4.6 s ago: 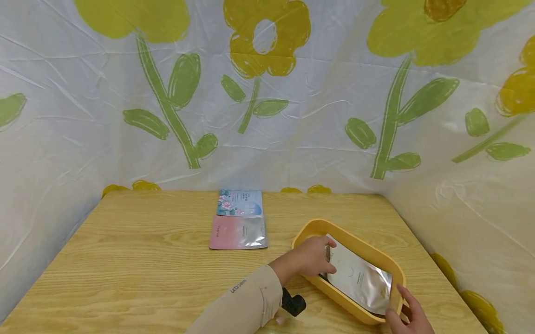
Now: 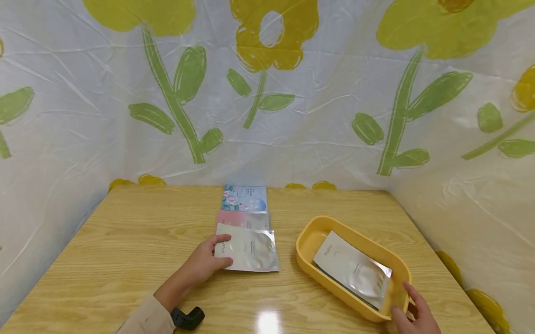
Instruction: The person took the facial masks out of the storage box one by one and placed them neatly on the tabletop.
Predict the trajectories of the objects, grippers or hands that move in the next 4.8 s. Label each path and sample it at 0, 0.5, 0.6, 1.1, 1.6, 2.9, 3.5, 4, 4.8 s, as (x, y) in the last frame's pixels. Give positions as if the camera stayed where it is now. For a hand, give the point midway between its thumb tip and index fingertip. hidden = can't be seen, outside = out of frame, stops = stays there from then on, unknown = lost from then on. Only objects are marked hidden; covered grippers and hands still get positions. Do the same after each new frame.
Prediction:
white and silver mask packet: (247, 249) (243, 258) (243, 260) (243, 263) stops
left hand: (241, 248) (236, 257) (236, 259) (236, 264) (237, 264) (230, 274) (231, 270) (255, 258) (299, 256)

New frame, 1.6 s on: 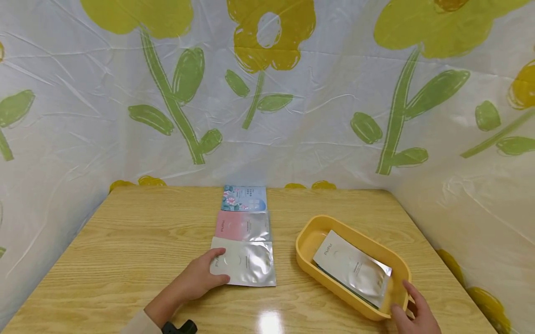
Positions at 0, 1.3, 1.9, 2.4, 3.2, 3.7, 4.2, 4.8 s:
left hand: (237, 264) (230, 274) (231, 269) (254, 258) (299, 255) (323, 248) (338, 242) (348, 237)

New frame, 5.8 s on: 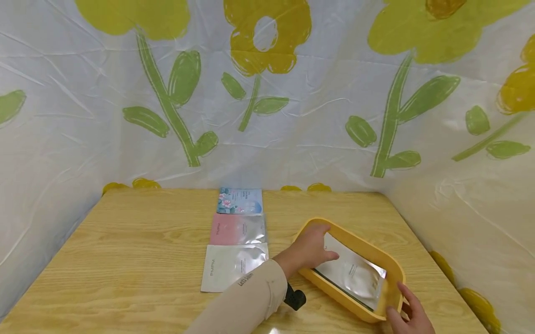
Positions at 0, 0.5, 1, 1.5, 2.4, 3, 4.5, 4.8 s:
white and silver mask packet: (348, 271) (348, 271) (349, 271) (351, 273) (348, 271) (348, 265) (318, 234) (305, 227)
left hand: (343, 242) (341, 249) (340, 250) (344, 248) (344, 251) (343, 245) (312, 215) (298, 208)

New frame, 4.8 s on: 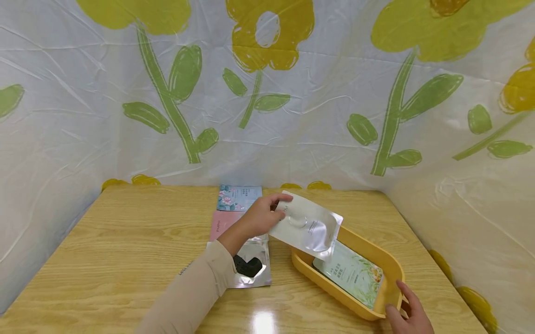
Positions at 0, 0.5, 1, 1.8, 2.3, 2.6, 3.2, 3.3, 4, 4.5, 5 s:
white and silver mask packet: (306, 225) (281, 215) (250, 201) (208, 188) (192, 190) (187, 189) (189, 189) (190, 190) (193, 194) stops
left hand: (299, 206) (272, 198) (240, 189) (196, 176) (182, 178) (177, 176) (179, 177) (179, 177) (177, 187) (178, 189) (184, 187)

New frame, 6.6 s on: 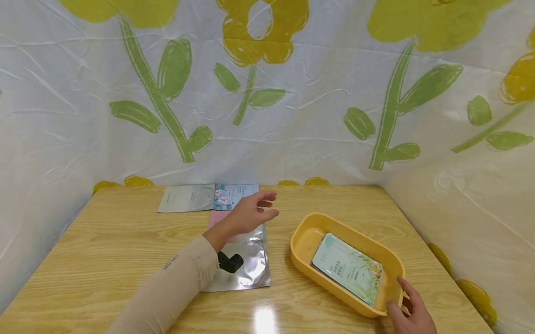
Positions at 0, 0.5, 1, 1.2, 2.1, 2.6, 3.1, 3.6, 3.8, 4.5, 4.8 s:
green floral mask packet: (347, 267) (347, 267) (347, 267) (347, 267) (348, 267) (351, 271) (352, 271) (348, 268) (348, 267) (346, 259) (342, 250)
left hand: (286, 204) (322, 220) (344, 242) (347, 247) (342, 254) (343, 253) (344, 253) (347, 251) (347, 252) (344, 245) (340, 234)

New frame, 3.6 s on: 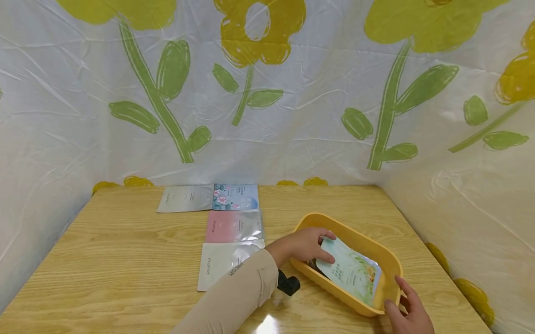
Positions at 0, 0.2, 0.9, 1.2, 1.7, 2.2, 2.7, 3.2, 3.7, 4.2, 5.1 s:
green floral mask packet: (346, 267) (346, 267) (344, 259) (340, 250) (323, 231) (292, 215) (251, 204) (213, 206) (189, 218) (175, 223) (179, 227)
left hand: (345, 251) (345, 252) (342, 244) (338, 234) (316, 216) (284, 203) (241, 197) (203, 200) (179, 212) (165, 217) (170, 222)

